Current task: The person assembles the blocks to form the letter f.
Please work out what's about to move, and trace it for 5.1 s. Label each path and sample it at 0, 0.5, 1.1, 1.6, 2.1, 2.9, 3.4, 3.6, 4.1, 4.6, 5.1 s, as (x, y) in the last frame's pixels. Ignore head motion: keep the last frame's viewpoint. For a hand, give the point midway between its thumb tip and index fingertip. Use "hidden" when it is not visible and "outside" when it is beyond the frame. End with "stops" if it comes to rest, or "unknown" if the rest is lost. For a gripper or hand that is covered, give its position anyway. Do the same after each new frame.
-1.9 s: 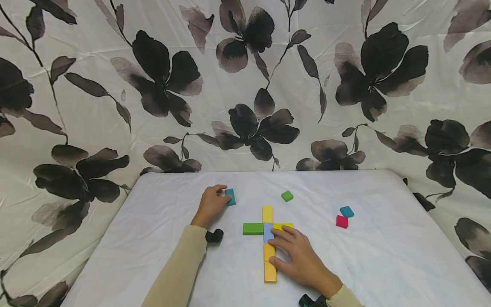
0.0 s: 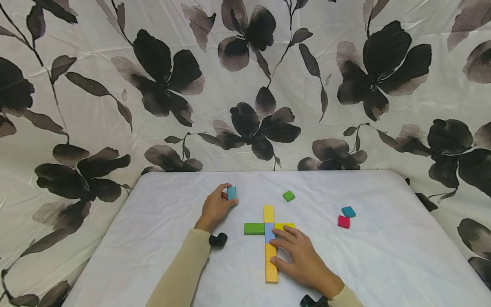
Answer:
teal rectangular block: (232, 195) (231, 193) (238, 192) (243, 192) (245, 192) (252, 192) (256, 192) (259, 194) (262, 194) (265, 194) (266, 194)
left hand: (228, 191) (227, 189) (232, 186) (237, 186) (239, 186) (245, 186) (250, 187) (252, 188) (255, 189) (258, 189) (259, 188)

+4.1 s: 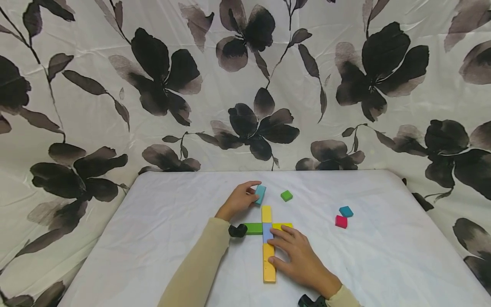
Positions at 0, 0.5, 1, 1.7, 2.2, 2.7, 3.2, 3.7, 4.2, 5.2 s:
teal rectangular block: (260, 194) (264, 195) (264, 195) (269, 195) stops
left hand: (253, 189) (256, 189) (258, 188) (262, 190) (263, 190) (263, 191) (262, 192) (262, 193) (262, 194) (254, 197)

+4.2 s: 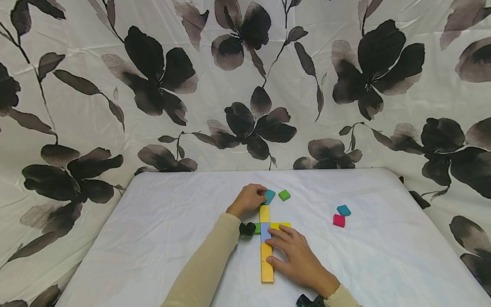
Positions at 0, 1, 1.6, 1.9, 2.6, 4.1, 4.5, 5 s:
left hand: (260, 193) (252, 196) (247, 207) (247, 213) (252, 227) (258, 233) stops

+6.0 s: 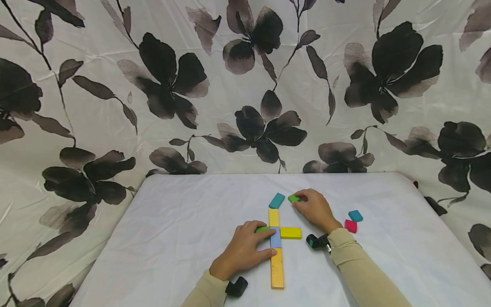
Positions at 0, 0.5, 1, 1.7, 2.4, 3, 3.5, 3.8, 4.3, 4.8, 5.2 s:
right hand: (286, 198) (286, 197) (284, 193) (283, 192) (282, 191) (281, 191) (281, 191) (283, 190) (297, 190) (318, 195) (335, 199)

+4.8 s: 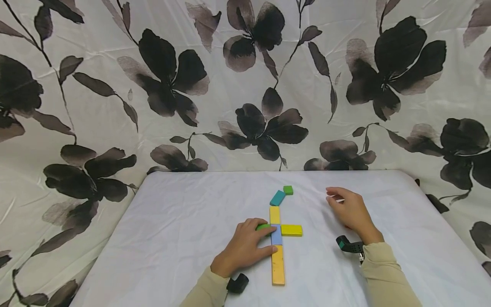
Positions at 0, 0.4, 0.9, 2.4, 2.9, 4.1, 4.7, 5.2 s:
right hand: (319, 193) (336, 197) (353, 202) (348, 211) (349, 210) (350, 210) stops

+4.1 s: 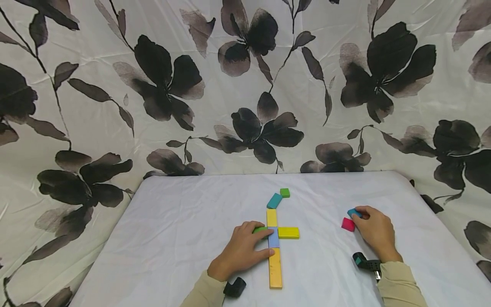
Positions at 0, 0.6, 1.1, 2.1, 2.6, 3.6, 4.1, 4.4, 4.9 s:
small blue square block: (354, 213) (354, 213) (356, 209) (353, 207) (349, 207) (331, 205) (320, 201) (317, 200) (314, 199)
right hand: (346, 212) (346, 212) (347, 208) (344, 203) (339, 203) (321, 200) (310, 198) (307, 198) (305, 197)

